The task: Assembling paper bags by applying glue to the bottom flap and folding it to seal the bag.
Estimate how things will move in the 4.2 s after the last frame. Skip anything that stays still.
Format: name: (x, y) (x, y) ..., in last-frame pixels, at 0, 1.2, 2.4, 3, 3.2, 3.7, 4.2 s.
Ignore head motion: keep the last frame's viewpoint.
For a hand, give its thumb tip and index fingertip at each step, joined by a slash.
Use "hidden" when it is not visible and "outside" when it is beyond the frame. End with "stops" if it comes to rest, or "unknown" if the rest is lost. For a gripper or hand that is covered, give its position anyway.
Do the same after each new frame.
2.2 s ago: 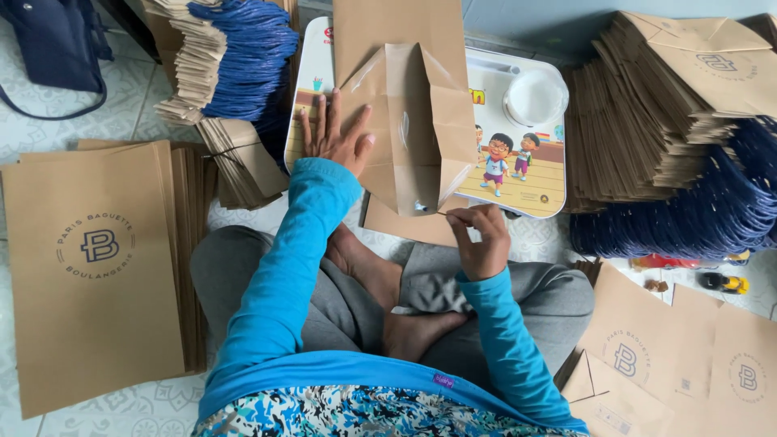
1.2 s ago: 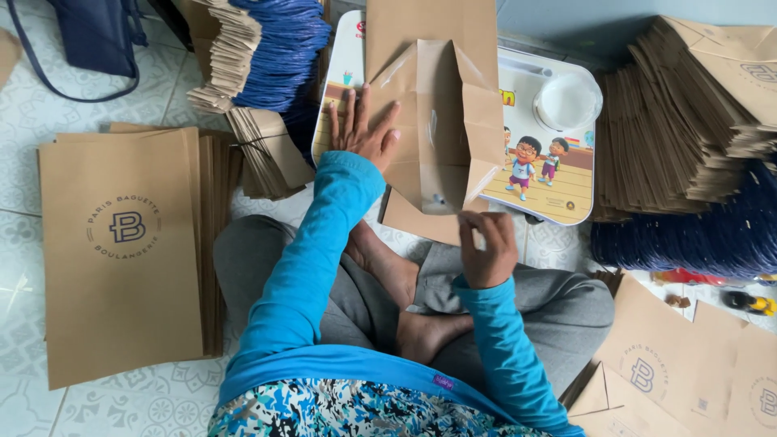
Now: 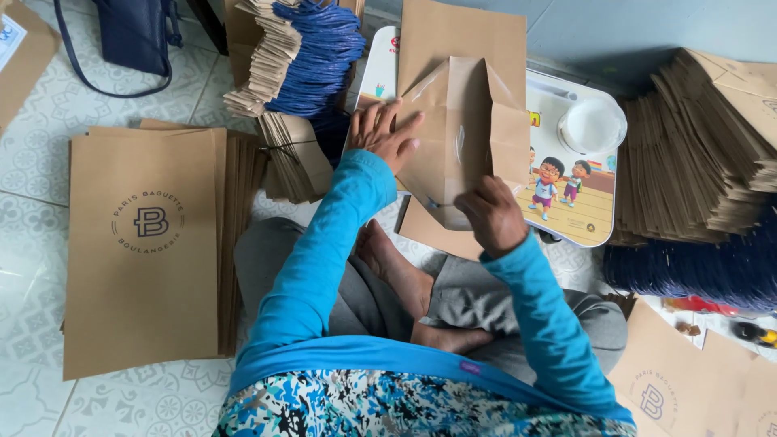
left hand: (415, 139)/(423, 115) (413, 134)/(416, 112) (409, 131)/(429, 115) (403, 138)/(417, 129) (404, 138)/(425, 129) (412, 146)/(437, 136) (421, 205)/(434, 155)
right hand: (456, 200)/(459, 202) (535, 113)/(547, 74) (509, 127)/(498, 113) (423, 130)/(429, 91) (497, 137)/(495, 114) (494, 159)/(486, 133) (492, 190)/(475, 153)

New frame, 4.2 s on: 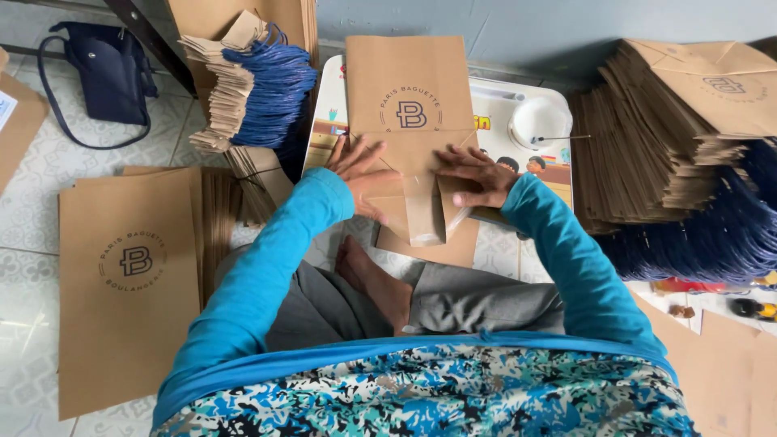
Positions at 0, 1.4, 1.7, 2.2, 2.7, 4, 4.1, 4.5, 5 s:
left hand: (387, 225)/(396, 176) (403, 187)/(403, 158) (401, 184)/(400, 153) (398, 185)/(404, 158) (400, 182)/(403, 161) (352, 217)/(358, 193) (352, 219)/(359, 194) (372, 187)/(356, 164) (376, 168)/(362, 136)
right hand: (449, 204)/(432, 170) (435, 179)/(434, 157) (437, 174)/(438, 158) (483, 210)/(482, 195) (447, 213)/(446, 196) (370, 192)/(390, 155) (383, 179)/(397, 156) (385, 153)/(371, 147) (396, 180)/(386, 166)

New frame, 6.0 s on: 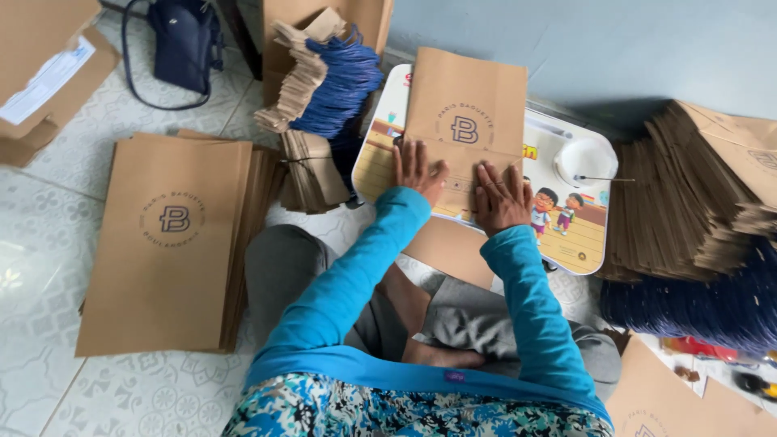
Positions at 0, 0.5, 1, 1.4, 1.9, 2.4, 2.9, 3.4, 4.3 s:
brown paper bag with logo: (465, 135) (455, 139) (456, 269) (574, 337) (653, 432) outside outside hidden hidden
brown paper bag with logo: (166, 243) (166, 243) (166, 243) (166, 243) (166, 243) (166, 243) (166, 243) (166, 243) (206, 234)
left hand: (442, 181)/(443, 160) (432, 178)/(427, 158) (405, 326)/(403, 296) (510, 396)/(518, 367) outside/(619, 417) outside (415, 302)/(407, 265) (224, 248)/(194, 224) (114, 324)/(107, 319)
right hand: (478, 192)/(479, 167) (473, 192)/(515, 156) (533, 320)/(570, 290) (654, 420)/(688, 402) outside outside (506, 361)/(512, 338) (313, 313)/(305, 290) (264, 298)/(248, 286)

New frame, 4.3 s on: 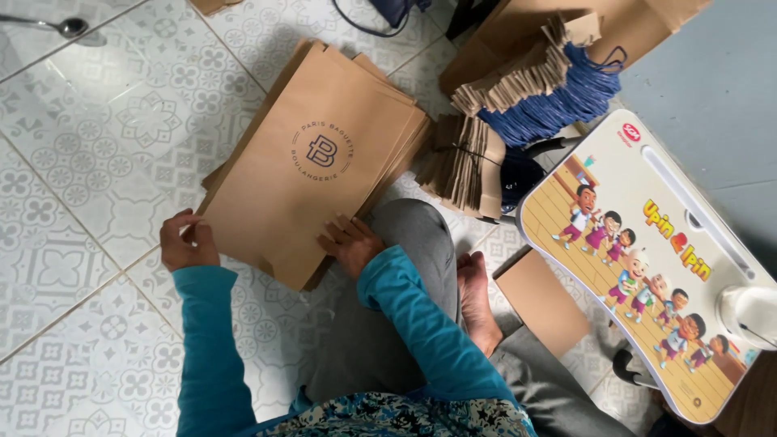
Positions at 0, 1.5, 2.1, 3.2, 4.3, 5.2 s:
brown paper bag with logo: (303, 168) (691, 396) outside outside (667, 358) (685, 359)
left hand: (199, 222)/(196, 217) outside outside outside outside/(674, 402) (654, 396)/(642, 402)
right hand: (329, 250)/(319, 233) outside outside outside outside/(698, 389) outside

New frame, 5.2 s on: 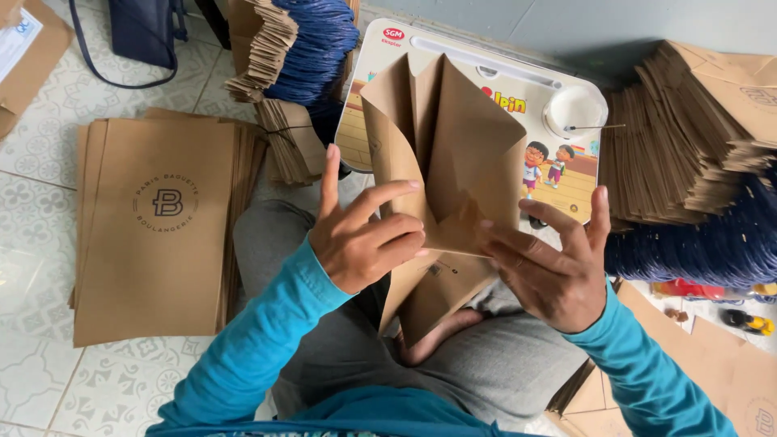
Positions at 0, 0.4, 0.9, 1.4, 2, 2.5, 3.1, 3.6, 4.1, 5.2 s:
brown paper bag with logo: (443, 188) (434, 196) (439, 194) (460, 182) (477, 214) (486, 258) (522, 245) (492, 238) (505, 205) (507, 215)
left hand: (421, 227)/(414, 236) (425, 240)/(429, 242) (456, 260)/(463, 269) (480, 259)/(470, 270) (411, 201)/(405, 172) (437, 240)/(457, 220) (482, 285)/(496, 180) (470, 257)/(464, 266) (502, 312)/(470, 280) (469, 279)/(490, 227)
right hand: (492, 253)/(483, 234) (488, 255)/(497, 248) (518, 227)/(482, 228) (506, 247)/(487, 238) (566, 290)/(547, 244) (472, 189)/(473, 178) (553, 170)/(546, 166) (596, 357)/(515, 179) (567, 253)/(508, 237) (559, 251)/(533, 213)

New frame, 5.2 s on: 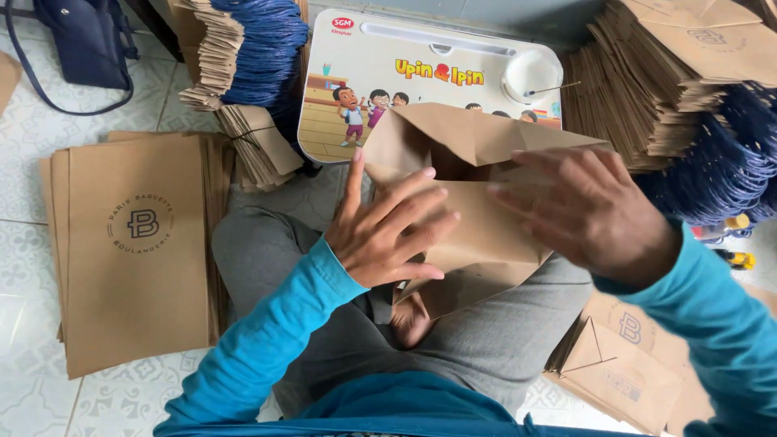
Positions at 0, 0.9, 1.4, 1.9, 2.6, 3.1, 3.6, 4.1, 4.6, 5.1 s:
brown paper bag with logo: (474, 200) (480, 194) (483, 191) (482, 189) (452, 198) (430, 178) (441, 204) (505, 278) (503, 300) (513, 313)
left hand: (445, 269)/(456, 215) (433, 244)/(438, 246) (433, 236)/(426, 244) (436, 234)/(425, 241) (417, 230)/(422, 239) (472, 248)/(465, 225) (379, 213)/(305, 157) (411, 259)/(432, 209) (416, 251)/(428, 223) (420, 254)/(440, 241)
right hand: (530, 229)/(498, 196) (473, 269)/(466, 244) (457, 254)/(459, 245) (453, 252)/(448, 242) (496, 282)/(484, 234) (478, 248)/(468, 238) (550, 226)/(537, 221) (463, 214)/(454, 186) (454, 228)/(451, 201) (424, 240)/(438, 233)

